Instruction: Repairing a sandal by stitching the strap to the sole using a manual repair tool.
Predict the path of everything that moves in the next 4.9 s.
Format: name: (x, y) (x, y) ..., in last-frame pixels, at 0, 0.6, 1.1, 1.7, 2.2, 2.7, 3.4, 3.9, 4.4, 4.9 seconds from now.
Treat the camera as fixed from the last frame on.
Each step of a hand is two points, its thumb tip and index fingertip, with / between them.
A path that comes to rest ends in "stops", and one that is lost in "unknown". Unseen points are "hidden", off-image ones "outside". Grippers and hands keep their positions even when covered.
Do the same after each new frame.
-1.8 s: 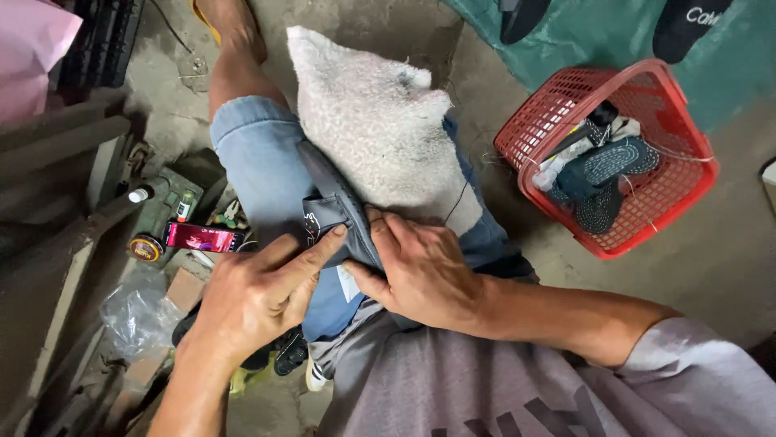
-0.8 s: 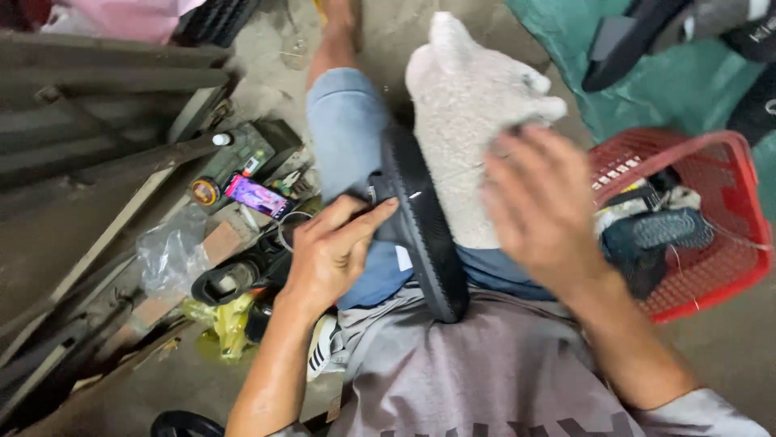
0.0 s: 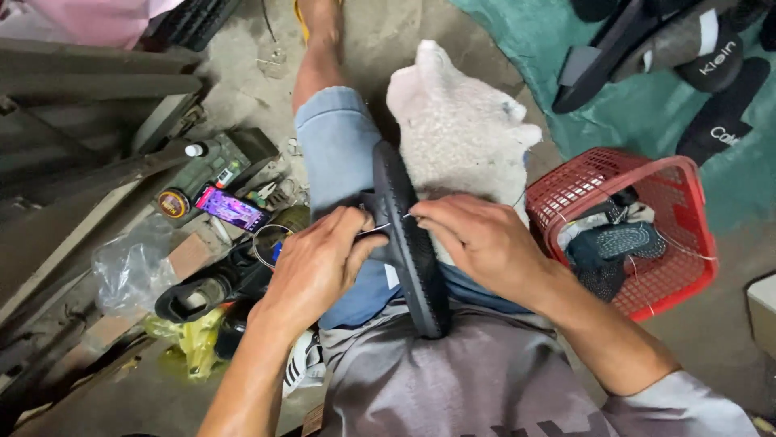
stitching awl: (366, 232) (335, 246) (281, 290) (326, 248) (333, 232) (337, 220) (373, 307) (385, 322) (407, 326) (348, 275)
black stitching thread: (515, 202) (511, 202) (343, 234) (356, 215) (359, 209) (366, 209) (475, 220) (493, 165) (492, 188) (504, 196)
left hand: (382, 242)/(366, 229) (373, 248)/(321, 249) (317, 285)/(271, 294) (345, 242)/(350, 223) (341, 226)/(332, 234) (351, 199)/(359, 194) (392, 305)/(402, 299) (401, 313)/(405, 292) (411, 310)/(416, 288) (346, 292)/(350, 265)
right hand: (433, 220)/(410, 207) (423, 228)/(373, 206) (437, 239)/(418, 221) (486, 282)/(452, 285) (405, 277)/(412, 216) (407, 280)/(412, 218) (544, 218)/(548, 224) (429, 230)/(429, 196) (467, 245)/(458, 246) (403, 270)/(433, 230)

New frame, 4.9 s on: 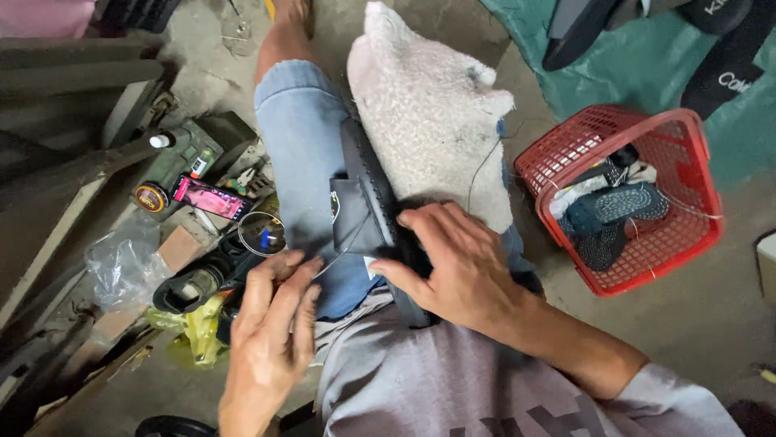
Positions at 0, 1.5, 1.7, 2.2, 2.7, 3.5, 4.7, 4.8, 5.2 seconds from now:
dark grey slide sandal: (373, 218) (376, 202) (376, 202) (381, 200) (381, 197) (384, 222) (375, 220) stops
stitching awl: (315, 274) (333, 250) (338, 248) (341, 238) (350, 227) (340, 227) (304, 246) (292, 272) (299, 280)
black stitching thread: (480, 168) (480, 168) (480, 168) (480, 168) (480, 168) (498, 151) (493, 187) (331, 235) (328, 241)
left hand: (315, 292)/(315, 264) (325, 282)/(356, 225) (329, 275)/(363, 221) (333, 259)/(376, 219) (351, 237)/(381, 219) (350, 226)/(335, 227) (357, 248)/(282, 266) (341, 273)/(282, 253) (328, 272)/(296, 291)
right hand: (374, 265)/(403, 219) (380, 253)/(410, 205) (381, 252)/(410, 205) (389, 254)/(414, 208) (386, 252)/(416, 207) (411, 206)/(417, 204) (404, 226)/(364, 209) (401, 241)/(364, 207) (427, 240)/(405, 233)

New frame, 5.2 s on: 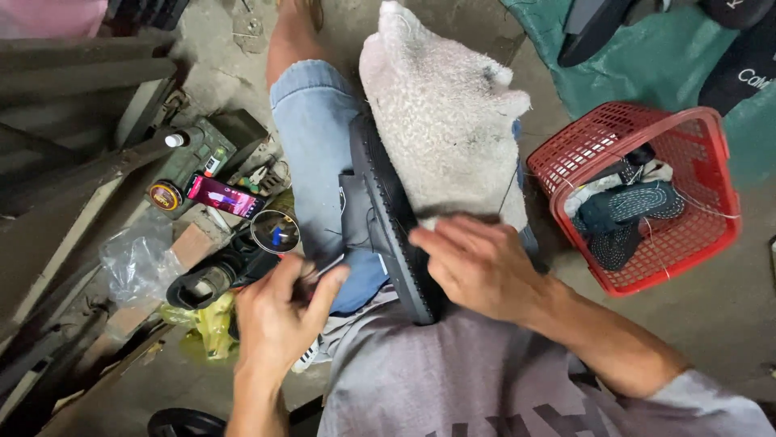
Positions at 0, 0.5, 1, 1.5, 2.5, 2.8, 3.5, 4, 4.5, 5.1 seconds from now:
dark grey slide sandal: (387, 218) (384, 218) (376, 211) (380, 212) (390, 218) (385, 218) (383, 204) (382, 204) (383, 203) (388, 200)
stitching awl: (310, 278) (344, 261) (340, 269) (338, 269) (368, 316) (378, 320) (360, 265) (368, 244) (370, 243) (358, 251)
black stitching thread: (339, 240) (363, 232) (359, 240) (361, 227) (411, 251) (486, 221) (509, 216) stops
left hand: (339, 271)/(308, 289) (368, 244)/(356, 219) (348, 256)/(337, 286) (362, 254)/(361, 246) (400, 316)/(395, 307) (393, 325)/(404, 305) (348, 306)/(354, 270) (338, 288)/(360, 248) (336, 293)/(362, 245) (347, 276)/(380, 222)
right hand: (438, 240)/(416, 233) (440, 303)/(434, 275) (380, 275)/(391, 198) (393, 277)/(399, 199) (448, 236)/(441, 209) (439, 242)/(424, 232) (388, 259)/(420, 204) (389, 255)/(417, 203) (390, 253)/(419, 203) (395, 255)/(424, 206)

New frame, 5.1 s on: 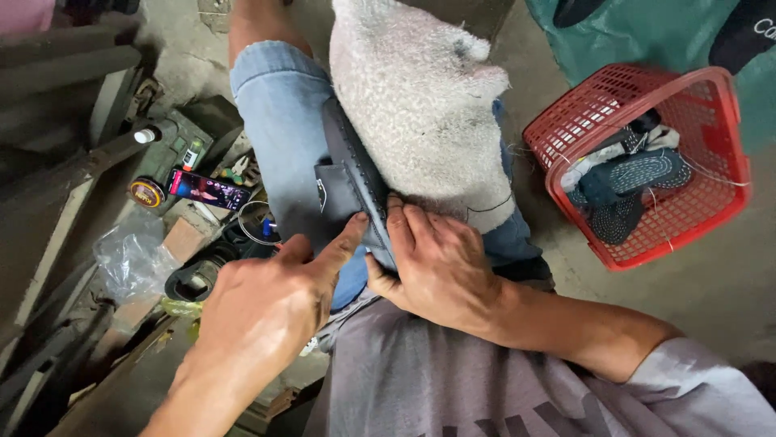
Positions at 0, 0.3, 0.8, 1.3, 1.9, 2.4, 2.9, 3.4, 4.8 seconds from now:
dark grey slide sandal: (356, 194) (354, 194) (357, 193) (371, 220) (373, 231) (373, 229) (365, 228) (359, 222) (352, 225)
stitching awl: (327, 251) (323, 248) (333, 236) (321, 239) (335, 243) (338, 240) (321, 248) (291, 287) (319, 276)
black stitching thread: (487, 208) (487, 208) (487, 208) hidden hidden (497, 196) (492, 192) (330, 245) (328, 243)
left hand: (317, 279)/(349, 218) (313, 281)/(356, 227) (329, 256)/(364, 221) (334, 241)/(319, 238) (342, 244)/(331, 243) (354, 248)/(334, 244) (350, 254)/(307, 244) (325, 279)/(291, 286) (349, 259)/(350, 253)
right hand: (368, 252)/(396, 198) (371, 258)/(394, 198) (375, 254)/(398, 200) (420, 245)/(412, 228) (399, 218)/(385, 194) (416, 233)/(394, 225) (405, 230)/(341, 213) (422, 249)/(398, 247) (378, 281)/(371, 206)

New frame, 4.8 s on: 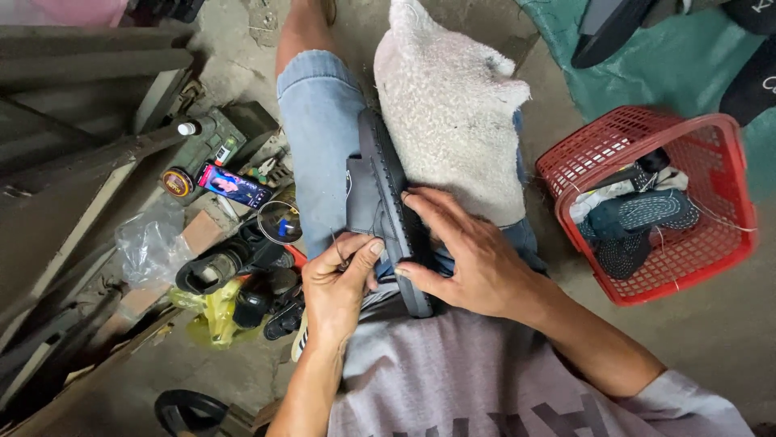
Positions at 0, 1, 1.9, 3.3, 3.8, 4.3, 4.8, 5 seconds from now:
dark grey slide sandal: (388, 211) (393, 213) (391, 200) (394, 192) (395, 189) (399, 193) (406, 194) (406, 194)
stitching awl: (347, 261) (364, 303) (350, 257) (357, 252) (361, 245) (376, 232) (373, 232) (379, 231)
black stitching thread: (359, 231) (512, 200) (525, 218) stops
left hand: (377, 248)/(378, 243) (385, 292)/(389, 276) (340, 289)/(343, 255) (339, 283)/(381, 222) (343, 272)/(388, 223) (356, 253)/(394, 226) (376, 244)/(407, 214) (382, 239)/(409, 214)
right hand: (406, 268)/(409, 195) (446, 228)/(429, 184) (389, 270)/(429, 205) (404, 261)/(431, 206) (405, 262)/(431, 209) (411, 264)/(435, 208) (415, 259)/(440, 207) (414, 260)/(441, 207)

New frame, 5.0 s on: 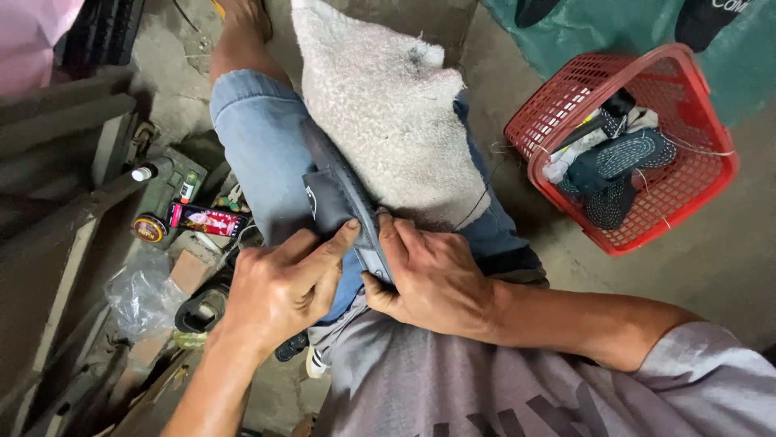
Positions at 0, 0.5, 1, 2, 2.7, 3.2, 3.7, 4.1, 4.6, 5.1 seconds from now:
dark grey slide sandal: (343, 204) (357, 219) (361, 233) (348, 209) (356, 189) (330, 226) (318, 217) (321, 213) stops
stitching awl: (321, 248) (315, 244) (323, 247) (341, 233) hidden hidden (270, 293) (284, 275) (250, 246) (304, 261)
black stitching thread: (473, 209) (480, 93) hidden hidden hidden hidden hidden hidden (263, 209) hidden
left hand: (328, 255)/(348, 225) (322, 250)/(314, 240) (337, 260)/(315, 244) (359, 239)/(333, 229) unknown
right hand: (365, 269)/(383, 209) (512, 76)/(500, 65) (391, 221)/(386, 206) (406, 230)/(356, 216) (408, 217)/(362, 198) (439, 259)/(419, 265) (354, 268)/(343, 191) (348, 264)/(334, 192) (347, 266)/(328, 193) (349, 267)/(341, 191)

